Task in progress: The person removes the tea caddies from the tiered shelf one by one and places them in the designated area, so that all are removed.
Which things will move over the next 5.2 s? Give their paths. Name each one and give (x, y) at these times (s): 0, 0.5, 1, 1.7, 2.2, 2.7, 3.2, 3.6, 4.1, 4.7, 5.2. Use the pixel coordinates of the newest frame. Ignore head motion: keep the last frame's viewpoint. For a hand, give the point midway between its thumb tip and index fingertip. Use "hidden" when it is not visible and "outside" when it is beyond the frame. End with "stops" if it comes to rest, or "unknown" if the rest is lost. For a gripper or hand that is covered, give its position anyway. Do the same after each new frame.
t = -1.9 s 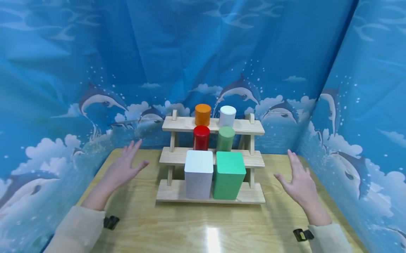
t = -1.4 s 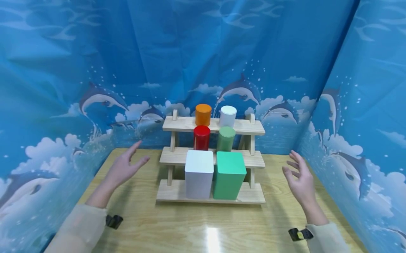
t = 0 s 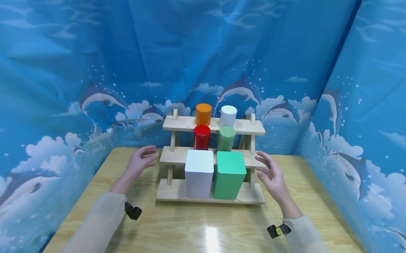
green square tea caddy: (230, 175) (230, 175) (230, 175) (230, 175) (233, 179) (237, 188) (234, 199) (224, 210) (209, 214) (191, 210) (179, 209)
left hand: (156, 150) (161, 152) stops
right hand: (258, 162) (244, 162) (237, 166) (234, 168) (238, 173) (243, 183) (240, 196) (228, 205) (212, 209) (195, 208) (182, 208)

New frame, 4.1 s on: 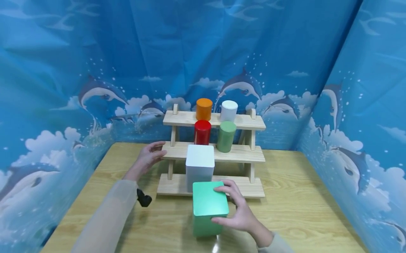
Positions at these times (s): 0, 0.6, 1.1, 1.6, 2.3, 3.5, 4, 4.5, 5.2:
green square tea caddy: (210, 208) (193, 204) (180, 204) (171, 205) (167, 204) stops
right hand: (213, 204) (196, 202) (183, 203) (175, 205) (170, 204) (178, 200) (188, 199) (202, 193) (214, 178)

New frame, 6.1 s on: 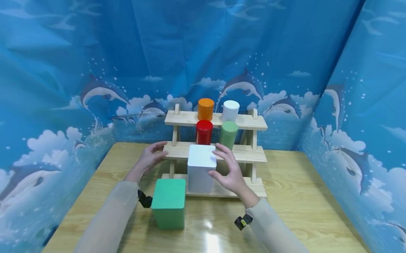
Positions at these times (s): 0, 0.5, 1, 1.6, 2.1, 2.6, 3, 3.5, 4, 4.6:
white square tea caddy: (202, 169) (202, 168) (202, 168) (201, 170) (201, 172) (202, 175) (205, 178) (210, 185) (209, 194) (204, 202)
right hand: (211, 163) (208, 162) (206, 162) (205, 166) (205, 170) (205, 175) (206, 179) (213, 187) (213, 195) (208, 201)

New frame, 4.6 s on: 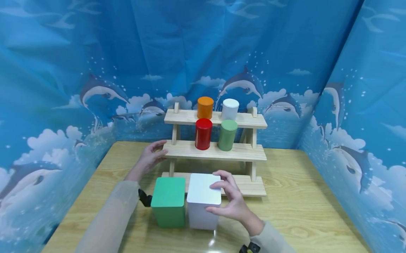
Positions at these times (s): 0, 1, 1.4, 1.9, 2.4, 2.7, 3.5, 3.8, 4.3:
right hand: (208, 199) (205, 201) (205, 202) (210, 197) (218, 188) (224, 180) (234, 160) (233, 149) (232, 137)

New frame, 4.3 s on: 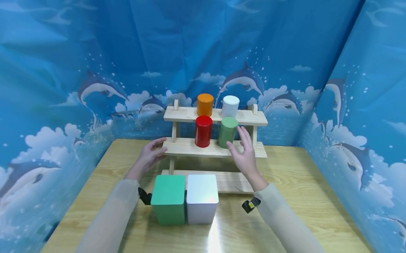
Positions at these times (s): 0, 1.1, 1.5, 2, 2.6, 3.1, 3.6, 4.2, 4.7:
pale green cylindrical tea caddy: (228, 133) (228, 132) (228, 133) (227, 136) (226, 141) (227, 146) (228, 153) (231, 166) (234, 179)
right hand: (232, 135) (224, 127) (225, 127) (226, 129) (228, 134) (228, 141) (230, 150) (233, 163) (236, 177)

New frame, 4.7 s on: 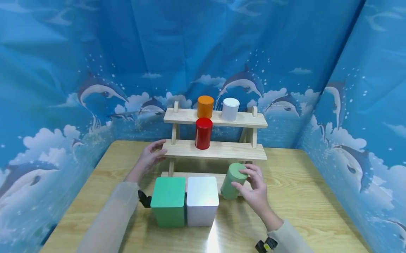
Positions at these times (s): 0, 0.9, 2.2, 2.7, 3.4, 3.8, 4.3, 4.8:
pale green cylindrical tea caddy: (234, 181) (229, 201) (228, 207) stops
right hand: (237, 179) (231, 201) (234, 201) (239, 194) (240, 184) (240, 179) (240, 172) (239, 166)

